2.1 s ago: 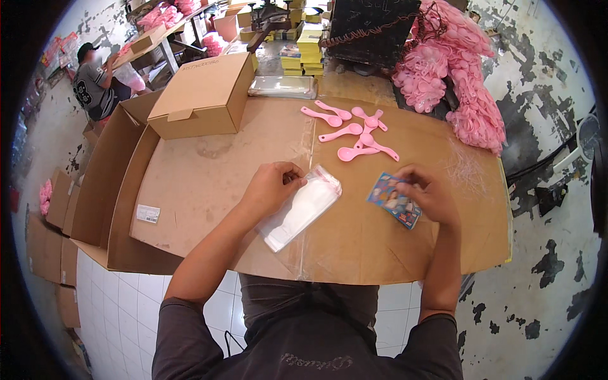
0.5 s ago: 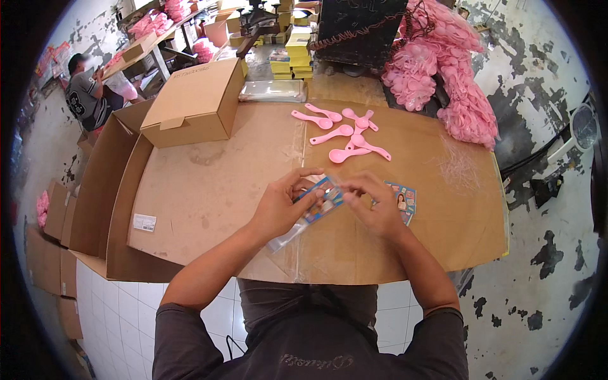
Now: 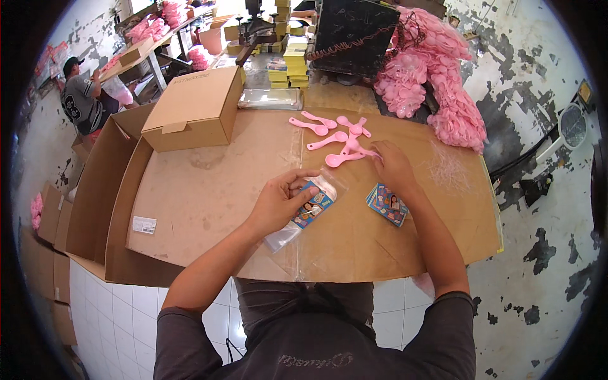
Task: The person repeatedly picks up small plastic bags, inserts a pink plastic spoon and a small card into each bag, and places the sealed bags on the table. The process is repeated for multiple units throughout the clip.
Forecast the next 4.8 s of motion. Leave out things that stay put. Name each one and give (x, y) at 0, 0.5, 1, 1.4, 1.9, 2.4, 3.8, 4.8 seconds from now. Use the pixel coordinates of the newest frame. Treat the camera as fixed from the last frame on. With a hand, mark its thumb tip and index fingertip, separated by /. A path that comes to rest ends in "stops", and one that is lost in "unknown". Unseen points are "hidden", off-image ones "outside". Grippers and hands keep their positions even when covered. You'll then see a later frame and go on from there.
clear plastic bag: (313, 202) (307, 206) (319, 221) (342, 200) (323, 217) (333, 213) (313, 208) (327, 212)
blue picture card with yellow back: (313, 204) (306, 211) (321, 232) (322, 229) (323, 225) (333, 218) (312, 212) (327, 212)
pink plastic spoon: (364, 150) (338, 188) (322, 220) (345, 200) (335, 208) hidden (309, 233) (327, 235)
left hand: (316, 190)/(319, 174) (315, 195)/(317, 181) (324, 209)/(334, 197) (323, 218)/(334, 184) (331, 203)/(337, 195) (338, 200)/(344, 181) (317, 182)/(319, 181) (316, 192)/(319, 186)
right hand: (376, 156)/(373, 145) (359, 177)/(352, 176) (349, 204)/(335, 191) (353, 192)/(352, 183) (336, 197)/(334, 189) (351, 181)/(351, 170) (467, 173)/(464, 159) (343, 193)/(337, 189)

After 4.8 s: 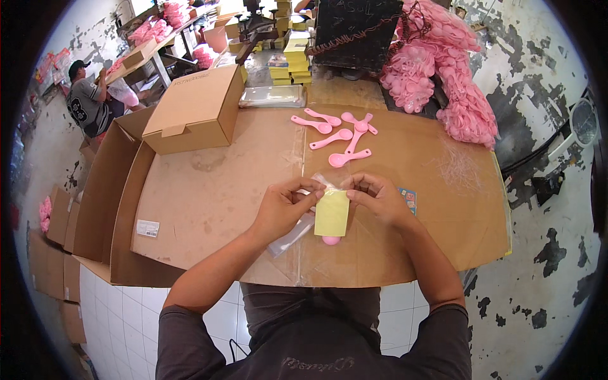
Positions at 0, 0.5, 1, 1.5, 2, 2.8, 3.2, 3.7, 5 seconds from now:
clear plastic bag: (332, 215) (331, 223) (330, 218) (332, 216) (332, 215) (203, 143) (112, 204) hidden hidden
blue picture card with yellow back: (332, 215) (331, 222) (330, 217) (332, 216) (332, 215) (197, 140) (112, 204) hidden hidden
pink plastic spoon: (331, 238) (331, 247) (331, 242) (334, 239) (333, 239) (227, 152) hidden hidden hidden
blue picture card with yellow back: (408, 199) (408, 199) (408, 199) (408, 199) (408, 199) (408, 199) (408, 199) (395, 204) (351, 196)
left hand: (320, 194)/(323, 188) (320, 201)/(324, 198) (318, 195)/(321, 189) (315, 197)/(321, 188) (317, 198)/(320, 190) (207, 170)/(215, 162) (290, 186)/(283, 174) (306, 196)/(297, 186) (303, 187)/(304, 177)
right hand: (348, 194)/(342, 190) (347, 202)/(343, 198) (346, 195)/(341, 194) (351, 195)/(344, 191) (349, 198)/(344, 192) (355, 195)/(349, 178) (379, 183)/(376, 168) (406, 195)/(407, 185) (356, 186)/(352, 177)

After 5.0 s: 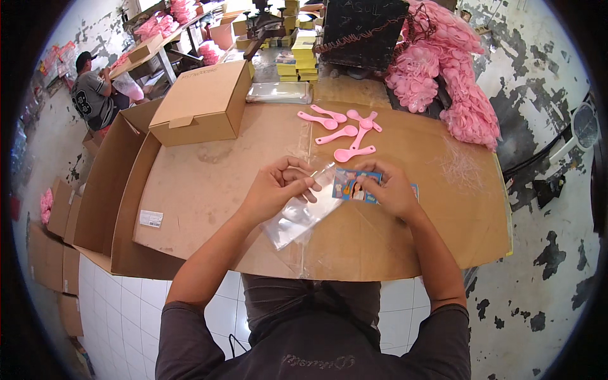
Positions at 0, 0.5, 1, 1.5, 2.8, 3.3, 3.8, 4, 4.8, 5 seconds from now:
clear plastic bag: (300, 202) (305, 208) (306, 209) (316, 203) (317, 215) (313, 214) (306, 226) (328, 217) (347, 208) (341, 215)
blue picture card with yellow back: (356, 186) (359, 184) (337, 188) (316, 206) (302, 231) (299, 232) (315, 231) (323, 231) (347, 223) (342, 225)
pink plastic spoon: (352, 153) (352, 153) (352, 153) (349, 154) (334, 211) (323, 212) (313, 224) (333, 219) hidden hidden
left hand: (308, 180)/(309, 170) (324, 198)/(326, 171) (324, 195)/(325, 168) (321, 187)/(323, 167) (328, 194)/(334, 187) (325, 192)/(330, 182) (334, 196)/(347, 181) (335, 183)/(348, 171) (351, 180)/(356, 158) (347, 187)/(353, 162)
right hand: (360, 180)/(356, 171) (362, 178)/(359, 169) (351, 180)/(348, 167) (357, 169)/(351, 159) (340, 175)/(323, 164) (333, 189)/(309, 173) (340, 202)/(325, 181) (350, 191)/(342, 182) (371, 168)/(369, 151) (359, 172)/(357, 160)

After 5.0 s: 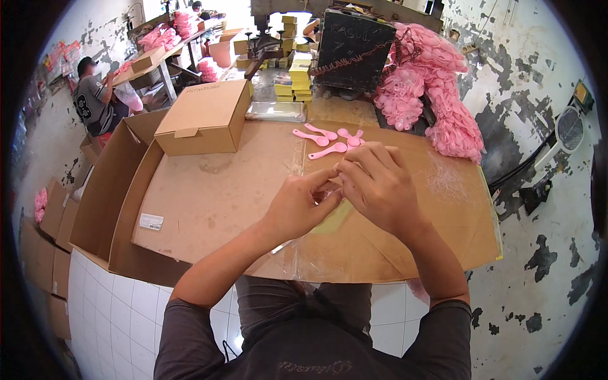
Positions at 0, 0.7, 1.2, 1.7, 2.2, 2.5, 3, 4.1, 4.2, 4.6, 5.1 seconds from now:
clear plastic bag: (333, 213) (320, 198) (324, 200) (327, 201) (330, 202) (332, 206) (332, 209) (141, 131) (145, 148) hidden hidden
blue picture card with yellow back: (333, 218) (320, 203) (324, 206) (326, 206) (329, 207) (331, 211) (330, 213) hidden hidden hidden hidden
pink plastic spoon: hidden hidden hidden hidden (329, 222) (326, 230) (326, 233) (137, 131) (145, 147) hidden hidden
blue picture card with yellow back: (381, 205) (381, 205) (381, 205) (381, 205) (381, 205) (381, 205) (381, 205) (381, 205) (387, 201) (388, 196) (361, 170)
left hand: (338, 193)/(343, 171) (318, 175)/(325, 160) (317, 178)/(323, 162) (320, 179)/(323, 164) (320, 190)/(324, 186) (317, 192)/(323, 187) (313, 191)/(320, 187) (184, 157)/(193, 143) (251, 169)/(253, 159) (308, 192)/(305, 187) (319, 198)/(320, 194)
right hand: (348, 179)/(346, 167) (461, 167)/(457, 162) (456, 169)/(452, 162) (339, 191)/(332, 176) (343, 191)/(338, 185) (345, 192)/(342, 189) (348, 194)/(342, 194) (388, 196)/(388, 183) (390, 202)/(389, 191) (391, 196)/(392, 190) (361, 182)/(360, 175)

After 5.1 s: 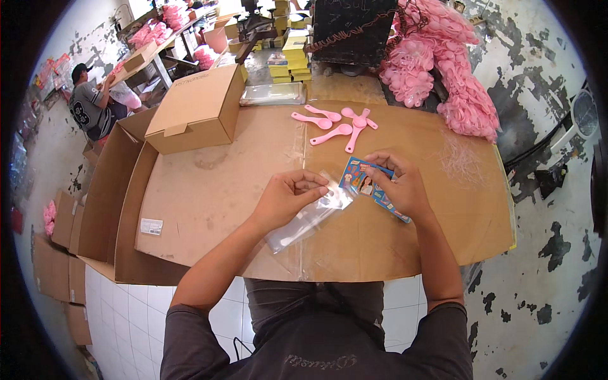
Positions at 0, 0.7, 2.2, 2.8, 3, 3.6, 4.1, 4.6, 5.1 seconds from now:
clear plastic bag: (308, 210) (308, 212) (315, 215) (312, 228) (330, 215) (328, 217) (330, 227) (332, 209) (337, 201)
blue picture card with yellow back: (365, 179) (328, 184) (297, 224) (237, 261) (203, 268) (147, 322) (258, 307) (317, 242) (326, 219)
pink plastic spoon: (361, 120) (361, 120) (349, 186) (314, 225) (335, 214) (322, 243) (316, 248) (328, 235) (333, 226)
left hand: (323, 190)/(324, 184) (328, 190)/(329, 172) (329, 191)/(332, 182) (331, 200)/(342, 190) (324, 189)/(336, 172) (336, 189)/(344, 167) (339, 195)/(342, 168) (332, 184)/(337, 161) (329, 176)/(333, 163)
right hand: (368, 170)/(367, 162) (353, 183)/(351, 171) (366, 184)/(346, 170) (350, 200)/(332, 186) (356, 188)/(346, 180) (353, 169)/(352, 157) (362, 156)/(363, 146) (473, 154)/(470, 143) (357, 189)/(350, 170)

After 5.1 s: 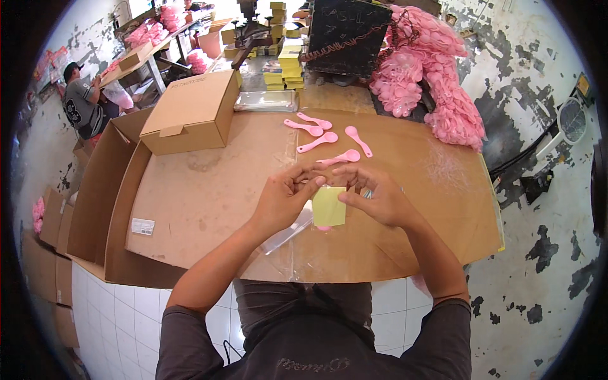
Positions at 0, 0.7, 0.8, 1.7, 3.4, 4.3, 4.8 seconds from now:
clear plastic bag: (287, 233) (287, 233) (287, 233) (287, 233) (280, 205) (294, 215) (296, 212)
blue picture card with yellow back: (376, 212) (376, 212) (376, 212) (376, 212) (330, 211) (329, 193) (313, 193)
left hand: (320, 180)/(323, 168) (310, 190)/(317, 182) (309, 192)/(316, 184) (312, 188)/(316, 175) (286, 181)/(286, 177) (314, 202)/(315, 177) (313, 196)/(313, 172)
right hand: (346, 193)/(339, 175) (344, 189)/(339, 184) (345, 189)/(339, 185) (339, 202)/(333, 184) (335, 212)/(328, 202) (334, 191)/(331, 178) (332, 195)/(330, 188)

